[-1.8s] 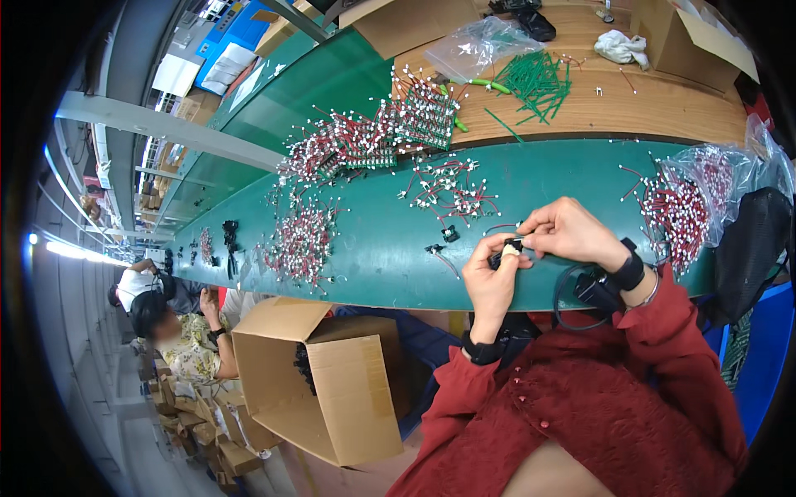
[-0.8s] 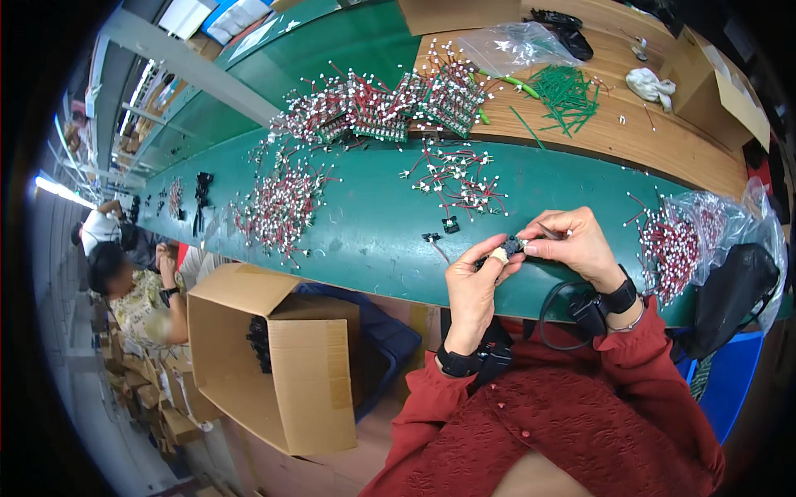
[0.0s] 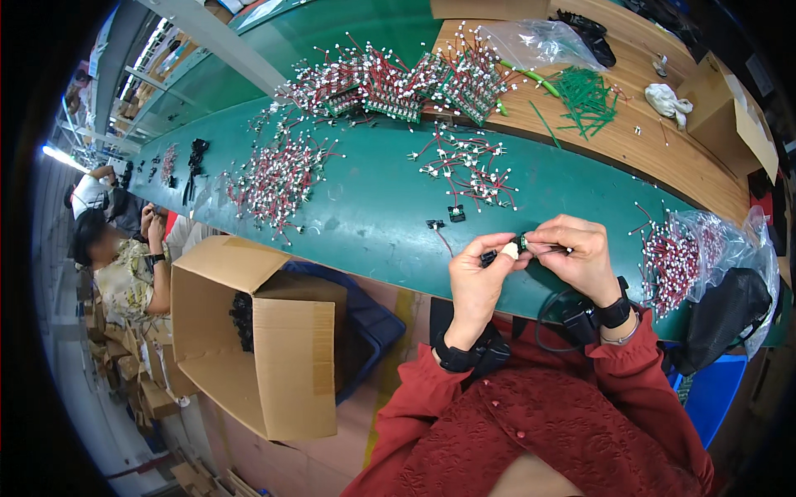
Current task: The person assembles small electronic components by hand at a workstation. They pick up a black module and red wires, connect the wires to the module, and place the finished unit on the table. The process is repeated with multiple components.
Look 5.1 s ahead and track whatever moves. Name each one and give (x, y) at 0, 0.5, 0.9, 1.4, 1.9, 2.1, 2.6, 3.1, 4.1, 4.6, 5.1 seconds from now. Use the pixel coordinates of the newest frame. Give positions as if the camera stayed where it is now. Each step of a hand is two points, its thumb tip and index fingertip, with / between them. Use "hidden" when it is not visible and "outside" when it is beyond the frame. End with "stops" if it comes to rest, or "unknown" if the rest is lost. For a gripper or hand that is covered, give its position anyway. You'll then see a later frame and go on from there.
metal tweezers: (553, 247) (558, 246) (559, 251) (538, 268) (540, 229) (530, 241) (524, 244) (521, 247) (540, 220) (529, 208) (539, 234)
small black module: (519, 242) (521, 243) (523, 245) (519, 244) (509, 242) (516, 243) (511, 243) (509, 245) (407, 208) stops
bunch of black modules: (489, 257) (487, 257) (486, 257) (485, 261) (478, 256) (480, 257) (483, 259) (484, 263) (391, 234) (466, 257) (486, 240)
red wire with small circuit board: (546, 244) (549, 242) (548, 247) (538, 257) (528, 258) (531, 258) (531, 258) (531, 260) (423, 220) (426, 201) (426, 201)
left hand: (510, 247)/(513, 235) (505, 247)/(513, 233) (509, 248)/(514, 236) (511, 252)/(511, 240) (499, 249)/(499, 235) (502, 249)/(503, 235) (507, 250)/(505, 235) (503, 252)/(501, 239) (406, 222)/(399, 200) (440, 233)/(478, 223) (484, 243)/(487, 213)
right hand: (538, 249)/(532, 236) (539, 249)/(531, 237) (538, 250)/(533, 241) (533, 258)/(529, 247) (547, 232)/(540, 226) (535, 246)/(530, 235) (533, 253)/(527, 239) (531, 258)/(526, 245) (534, 224)/(533, 210) (516, 212)/(516, 199) (516, 250)/(518, 226)

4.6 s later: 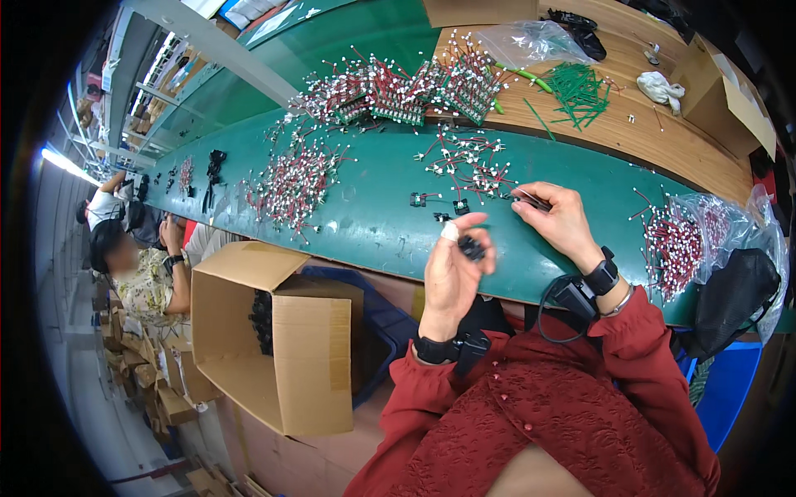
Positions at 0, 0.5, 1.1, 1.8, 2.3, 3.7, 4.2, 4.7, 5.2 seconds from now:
metal tweezers: (530, 200) (539, 222) (528, 240) (521, 230) (514, 222) (518, 231) (519, 230) (533, 198) (530, 195)
small black module: hidden (502, 228) (506, 244) (507, 229) (497, 229) (505, 237) (506, 236) (495, 228) (497, 226)
bunch of black modules: (471, 247) (489, 230) (496, 243) (499, 233) (486, 233) (491, 239) (491, 238) (484, 233) (487, 231)
left hand: (446, 225)/(481, 215) (488, 233)/(490, 206) (486, 227)/(502, 219) (502, 238)/(505, 211) (489, 236)/(491, 216) (502, 245)/(502, 224) (504, 244)/(503, 224) (492, 237)/(487, 217) (492, 233)/(491, 212)
right hand: (518, 204)/(517, 192) (518, 238)/(518, 215) (511, 259)/(507, 233) (514, 245)/(514, 217) (526, 231)/(519, 216) (528, 237)/(519, 228) (525, 237)/(514, 231) (520, 208)/(520, 194) (516, 203)/(514, 202)

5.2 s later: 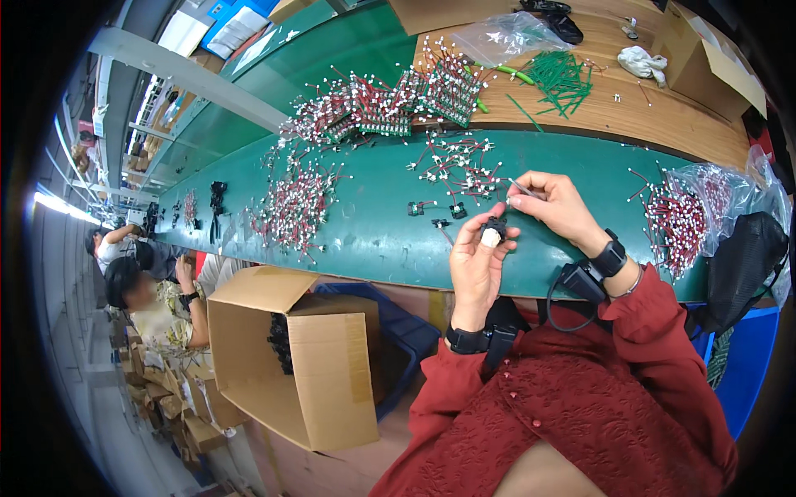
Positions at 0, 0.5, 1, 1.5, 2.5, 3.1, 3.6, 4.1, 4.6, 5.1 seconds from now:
metal tweezers: (525, 190) (526, 223) (553, 209) (549, 211) (554, 221) (544, 233) (540, 243) (523, 225) (523, 229) (525, 236)
small black module: (495, 225) (488, 228) (489, 227) (511, 231) (514, 233) (510, 239) (502, 224) (517, 227) stops
bunch of black modules: (486, 231) (481, 232) (480, 233) (496, 237) (496, 240) (494, 248) (484, 238) (489, 247) stops
red wire with small circuit board: hidden (511, 222) (532, 193) (539, 203) (537, 217) (536, 229) (525, 232) (532, 242) stops
left hand: (491, 233)/(488, 213) (482, 240)/(480, 217) (486, 240)/(478, 215) (508, 245)/(501, 221) (515, 249)/(504, 224) (515, 252)/(503, 229) (500, 235)/(498, 217) (507, 239)/(502, 223) stops
right hand: (512, 199)/(510, 199) (523, 231)/(510, 217) (530, 219)/(531, 215) (530, 216)/(525, 213) (525, 226)/(524, 223) (521, 239)/(525, 234) (533, 242)/(518, 225) (533, 227)/(521, 208) (535, 237)/(527, 221) (536, 240)/(526, 226)

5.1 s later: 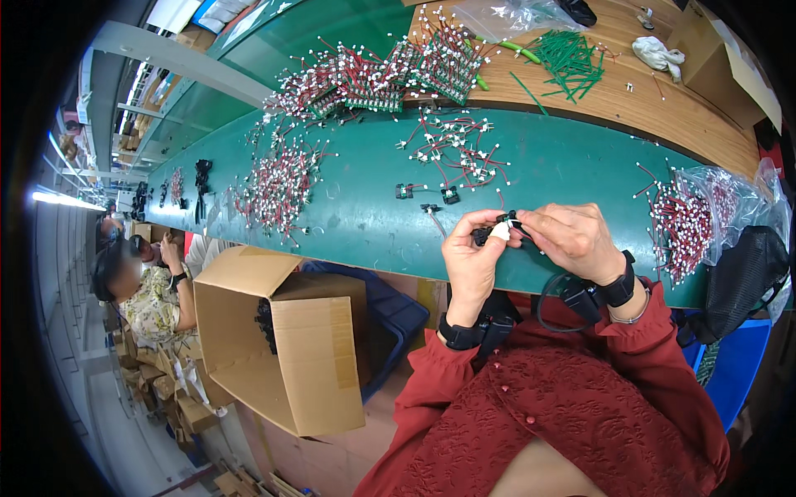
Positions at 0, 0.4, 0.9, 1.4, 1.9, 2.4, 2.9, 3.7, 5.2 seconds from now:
metal tweezers: (522, 227) (520, 230) (519, 227) (518, 225) (521, 228) (519, 234) (525, 224) hidden (499, 216)
small black module: (507, 219) (507, 220) (506, 222) (515, 228) (517, 230) (514, 238) (513, 225) (511, 225) (407, 187)
bunch of black modules: (481, 236) (482, 237) (481, 235) (487, 240) (489, 242) (490, 247) (485, 238) (483, 232) (426, 226)
red wire with small circuit board: (527, 239) (525, 240) (525, 242) (533, 250) (535, 249) (532, 258) (531, 245) (521, 239) (408, 204)
left hand: (503, 228)/(498, 213) (503, 230)/(499, 215) (503, 232)/(498, 217) (504, 242)/(504, 223) (509, 241)/(509, 225) (504, 251)/(508, 231) (505, 238)/(504, 217) (504, 224)/(501, 213) (441, 212)/(440, 198)
right hand: (534, 232)/(524, 216) (532, 238)/(521, 220) (529, 237)/(522, 223) (542, 230)/(533, 216) (541, 232)/(533, 220) (538, 240)/(530, 229) (539, 230)/(534, 219) (532, 232)/(525, 219) (500, 232)/(497, 214)

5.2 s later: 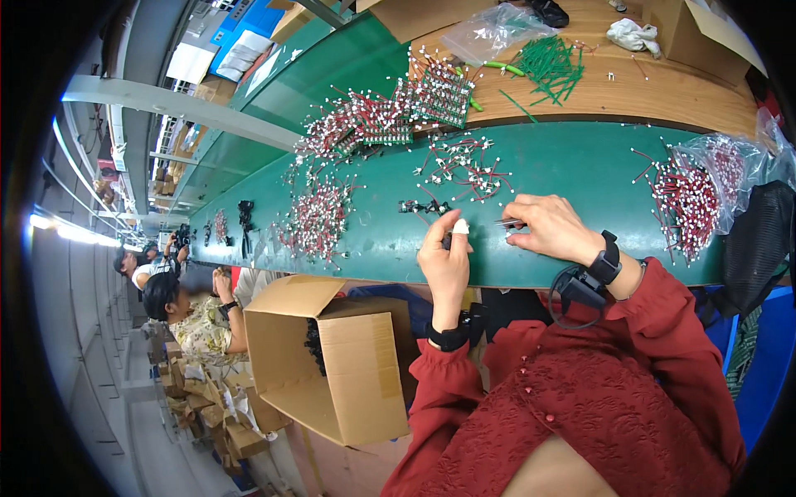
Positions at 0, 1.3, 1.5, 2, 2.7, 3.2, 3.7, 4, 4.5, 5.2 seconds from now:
metal tweezers: (511, 222) (507, 211) (504, 218) (505, 224) (506, 229) (510, 227) (518, 197) (508, 202) (515, 219) (527, 215)
bunch of black modules: (448, 240) (485, 238) hidden hidden hidden hidden hidden hidden hidden hidden
red wire with small circuit board: (510, 189) (510, 189) (510, 189) (510, 189) (510, 189) (510, 189) (511, 196) (506, 203) (514, 212) (510, 211)
left hand: (459, 226)/(458, 214) (495, 243)/(490, 213) (488, 240)/(485, 212) (501, 243)/(487, 220) (499, 244)/(489, 225) (501, 243)/(490, 225) (482, 235)/(474, 216) (486, 228)/(480, 211) (492, 230)/(490, 220) (485, 236)/(492, 221)
right hand: (515, 237)/(509, 220) (524, 219)/(511, 203) (522, 226)/(511, 210) (522, 230)/(511, 218) (521, 232)/(512, 225) (519, 231)/(505, 226) (515, 206)/(513, 194) (518, 210)/(520, 202) (519, 226)/(519, 215) (506, 229)/(503, 220)

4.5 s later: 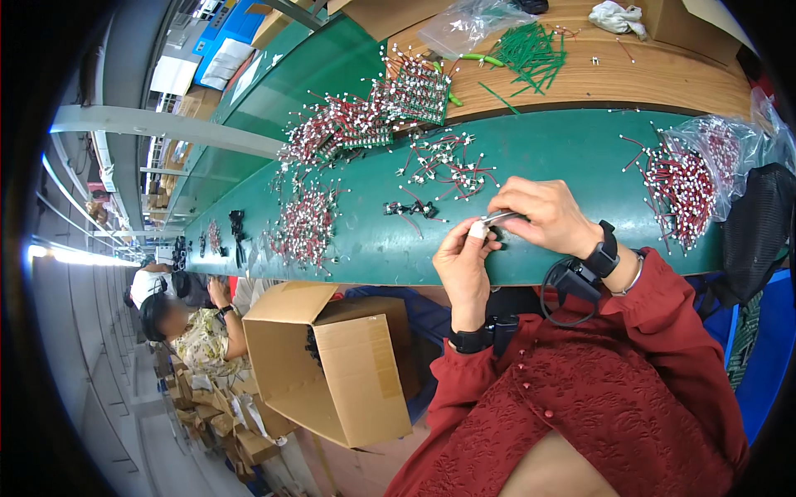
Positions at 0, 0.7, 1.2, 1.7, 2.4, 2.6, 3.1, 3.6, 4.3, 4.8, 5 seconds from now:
metal tweezers: (501, 216) (513, 211) (518, 206) (519, 214) (516, 225) (519, 219) (510, 197) (504, 239) (493, 225) (498, 227) (499, 229)
red wire with small circuit board: (493, 214) (492, 210) (497, 203) (496, 211) (494, 221) (495, 214) (498, 200) (498, 234) (499, 235) (504, 238) (505, 239)
left hand: (478, 227)/(477, 217) (472, 234)/(479, 219) (483, 240)/(471, 216) (491, 248)/(473, 225) (496, 250)/(477, 229) (495, 245)/(477, 223) (487, 237)/(479, 213) (482, 232)/(481, 218) (480, 237)/(475, 222) (485, 239)/(478, 225) (487, 239)/(478, 225)
right hand: (506, 222)/(504, 212) (492, 227)/(489, 218) (493, 222)/(495, 216) (496, 232)/(495, 225) (496, 237)/(498, 230) (495, 234)/(500, 231) (494, 216)/(494, 219) (502, 239)/(494, 230) (507, 228)/(503, 217) (510, 233)/(504, 223) (517, 233)/(505, 224)

